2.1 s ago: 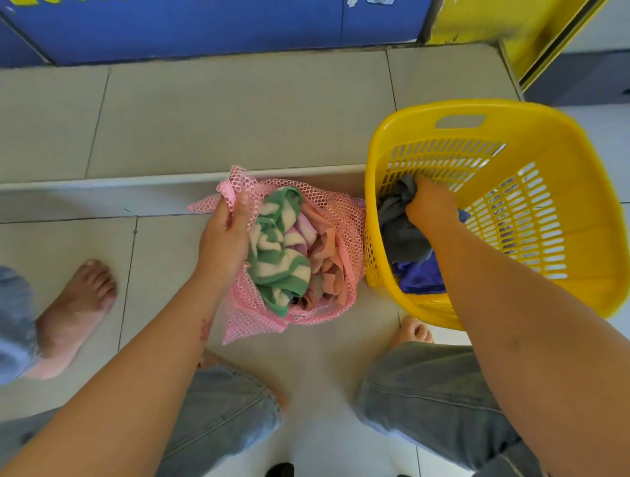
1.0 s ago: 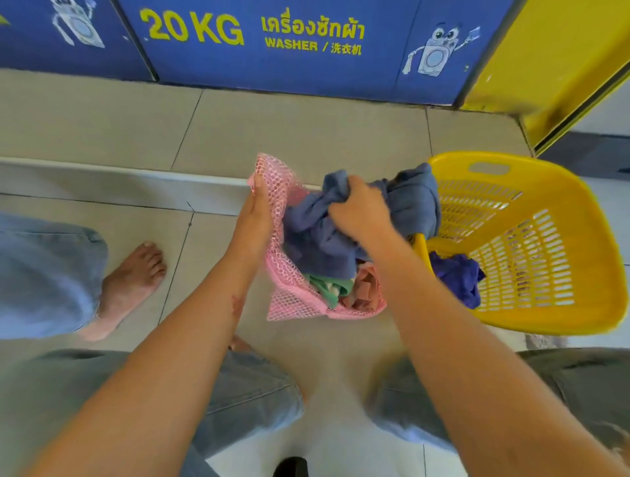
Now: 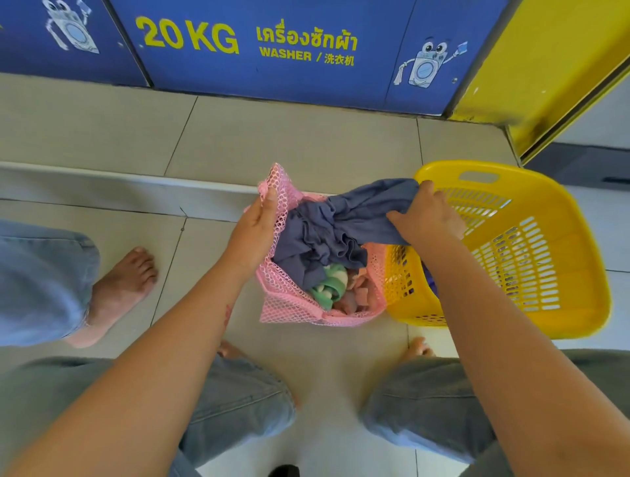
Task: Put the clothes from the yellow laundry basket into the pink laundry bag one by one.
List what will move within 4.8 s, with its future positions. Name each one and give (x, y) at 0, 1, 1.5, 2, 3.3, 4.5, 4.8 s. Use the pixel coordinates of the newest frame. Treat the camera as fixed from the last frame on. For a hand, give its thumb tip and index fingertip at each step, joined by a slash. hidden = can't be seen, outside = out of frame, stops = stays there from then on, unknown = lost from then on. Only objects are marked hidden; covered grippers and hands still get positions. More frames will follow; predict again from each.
pink mesh laundry bag: (317, 264) (314, 254) (328, 262) (338, 259) (336, 257) (314, 260) (309, 266)
gray-blue garment: (335, 226) (316, 231) (324, 243) stops
purple garment: (430, 280) (430, 280) (430, 280) (430, 280) (470, 216) (291, 232) (290, 244)
left hand: (274, 187)/(275, 181) (272, 192)/(271, 179) (293, 199)/(291, 188) (314, 198)/(303, 188) (293, 193)/(285, 188) (269, 209)/(274, 200) (281, 218)/(285, 240)
right hand: (392, 210)/(429, 183) (281, 271)/(279, 243) (411, 184)/(417, 170) (431, 279)/(452, 239) (441, 225)/(449, 220) (301, 227)/(303, 219) (298, 201)/(295, 185)

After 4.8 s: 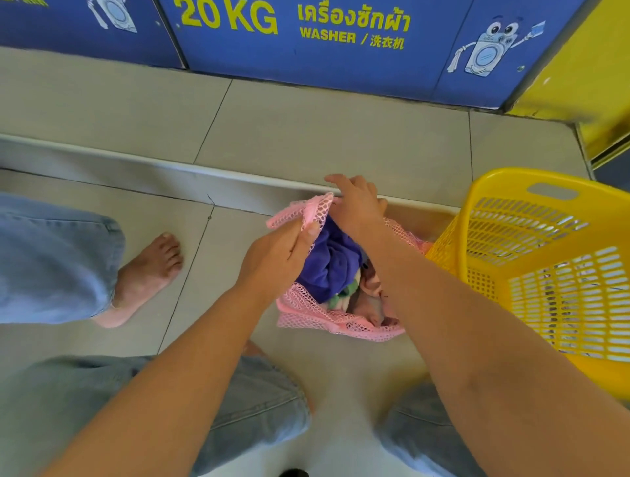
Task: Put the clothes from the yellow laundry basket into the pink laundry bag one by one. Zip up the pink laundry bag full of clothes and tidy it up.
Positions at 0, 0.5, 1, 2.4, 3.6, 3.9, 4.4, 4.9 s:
pink mesh laundry bag: (337, 273) (342, 266) (346, 272) (340, 278) (341, 282) (335, 259) (333, 267) (327, 259)
left hand: (311, 222)/(313, 245) (328, 250)/(333, 228) (323, 185)/(323, 174) (347, 171)/(329, 197) (346, 206)/(339, 215) (311, 157)/(307, 171) (341, 228)/(331, 238) (330, 201)/(304, 223)
right hand: (329, 200)/(328, 182) (364, 176)/(354, 175) (356, 187)/(351, 185) (357, 182)/(353, 184) (355, 225)/(356, 226) (356, 257)/(350, 255) (351, 245)/(348, 246) (350, 250)/(347, 252)

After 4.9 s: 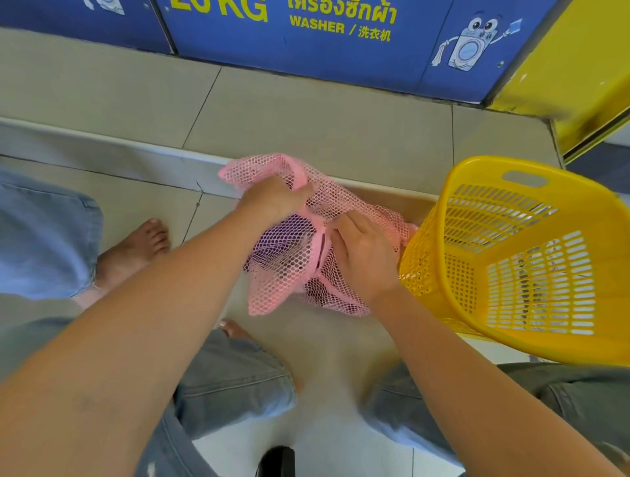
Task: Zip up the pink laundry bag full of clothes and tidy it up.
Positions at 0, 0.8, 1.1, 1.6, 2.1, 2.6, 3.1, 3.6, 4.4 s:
pink mesh laundry bag: (313, 239) (307, 231) (303, 237) (304, 244) (315, 276) (311, 273) (315, 278) (319, 203) outside
left hand: (317, 183)/(291, 206) (256, 197)/(249, 203) (264, 216)/(231, 204) (277, 233)/(236, 211) (299, 229)/(279, 192) (290, 241)/(257, 220) (292, 233)/(281, 229) (295, 150)/(282, 142) outside
right hand: (335, 230)/(332, 232) (324, 253)/(325, 244) (338, 234)/(355, 220) (328, 237)/(360, 227) (326, 249)/(347, 243) (310, 242)/(349, 201) (317, 246)/(337, 222) (349, 172)/(367, 140) outside

